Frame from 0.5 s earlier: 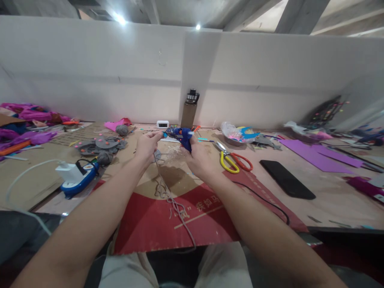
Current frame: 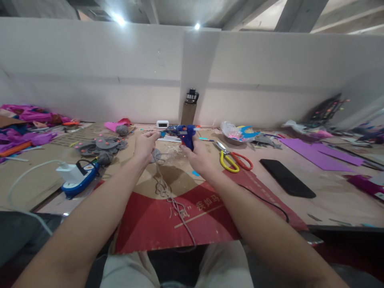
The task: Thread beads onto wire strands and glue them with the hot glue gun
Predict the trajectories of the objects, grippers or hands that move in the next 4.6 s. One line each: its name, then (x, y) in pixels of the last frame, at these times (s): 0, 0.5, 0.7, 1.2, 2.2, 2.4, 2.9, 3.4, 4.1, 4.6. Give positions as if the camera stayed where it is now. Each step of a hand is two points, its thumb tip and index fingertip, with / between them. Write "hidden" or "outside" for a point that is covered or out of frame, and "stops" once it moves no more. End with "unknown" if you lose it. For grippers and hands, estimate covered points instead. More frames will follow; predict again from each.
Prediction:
blue hot glue gun: (187, 134) (199, 144) (195, 144) (212, 149) stops
small teal bead: (163, 134) (166, 133) (168, 132) (176, 138) (180, 140) (180, 140) (179, 140) (180, 141) stops
grey wire strand: (165, 189) (165, 190) (165, 191) (171, 195) (174, 194) (174, 194) (175, 195) (175, 195) (174, 193) (174, 192)
right hand: (182, 147)/(182, 138) (199, 148)/(203, 146) (193, 141)/(198, 141) (180, 140)/(183, 140) (184, 137)/(182, 142) (184, 138)/(182, 144) (183, 140)/(183, 146) (183, 140)/(185, 146) stops

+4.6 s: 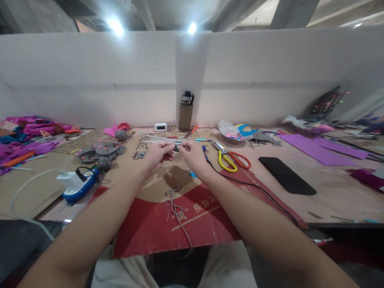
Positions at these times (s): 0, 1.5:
small teal bead: (176, 147) (168, 142)
left hand: (176, 145)/(177, 147) (169, 141)/(167, 142)

